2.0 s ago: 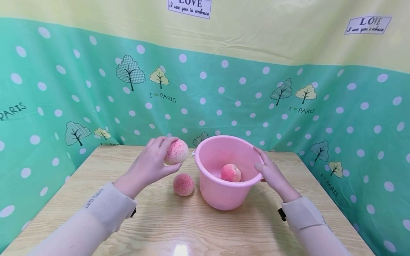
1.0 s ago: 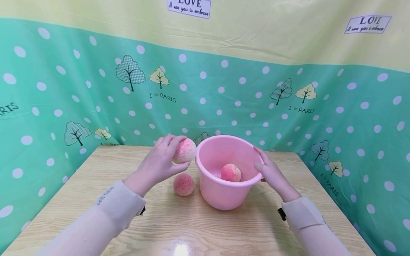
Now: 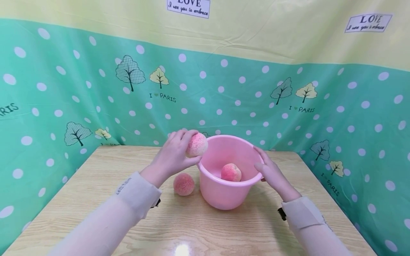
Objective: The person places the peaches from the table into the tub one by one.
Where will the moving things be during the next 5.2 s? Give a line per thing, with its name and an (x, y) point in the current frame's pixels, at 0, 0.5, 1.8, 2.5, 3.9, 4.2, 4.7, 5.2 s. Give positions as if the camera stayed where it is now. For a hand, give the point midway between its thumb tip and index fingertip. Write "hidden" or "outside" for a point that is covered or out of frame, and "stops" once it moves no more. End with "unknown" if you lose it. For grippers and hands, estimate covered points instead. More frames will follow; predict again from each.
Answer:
pale pink and cream peach: (196, 145) (202, 145) (215, 149) (223, 151) (231, 154) (214, 173) stops
left hand: (196, 145) (202, 145) (216, 149) (224, 151) (233, 151) (234, 153) (231, 152) (223, 149)

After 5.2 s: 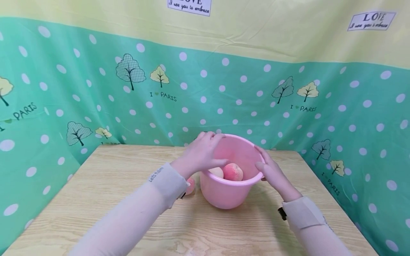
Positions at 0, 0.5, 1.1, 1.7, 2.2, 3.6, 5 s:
left hand: (225, 149) (215, 149) (208, 150) (200, 151) (194, 150) (184, 171) (187, 181)

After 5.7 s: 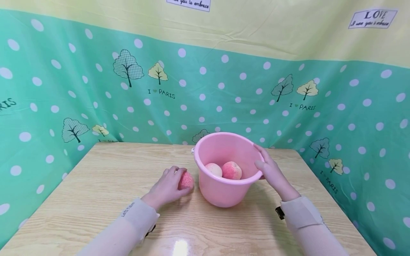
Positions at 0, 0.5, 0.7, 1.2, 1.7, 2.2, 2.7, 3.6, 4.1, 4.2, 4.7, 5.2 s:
deep pink peach: (184, 182) (185, 182) (184, 182) (184, 182) (182, 179) (180, 175) (180, 170) (180, 162) (180, 156) (180, 155) (181, 151) (184, 146)
left hand: (186, 180) (186, 180) (185, 181) (184, 181) (182, 178) (179, 175) (179, 170) (179, 161) (179, 156) (179, 155) (181, 150) (183, 145)

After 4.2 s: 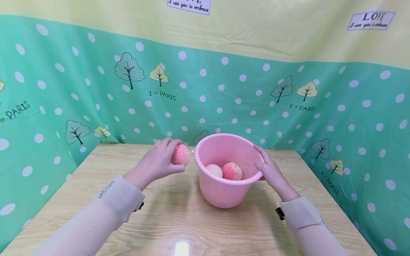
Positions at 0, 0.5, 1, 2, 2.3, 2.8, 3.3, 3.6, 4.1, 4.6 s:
deep pink peach: (180, 155) (181, 151) (184, 147) (188, 144) (192, 142) (195, 139) (201, 140) (205, 141) (210, 143) (214, 145)
left hand: (180, 156) (181, 151) (184, 146) (190, 143) (193, 141) (195, 139) (201, 139) (205, 140) (209, 142) (216, 143)

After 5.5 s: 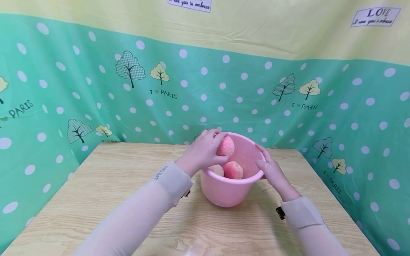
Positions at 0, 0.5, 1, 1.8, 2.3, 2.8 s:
deep pink peach: (225, 146) (229, 149) (233, 151) stops
left hand: (225, 146) (230, 148) (235, 150) unknown

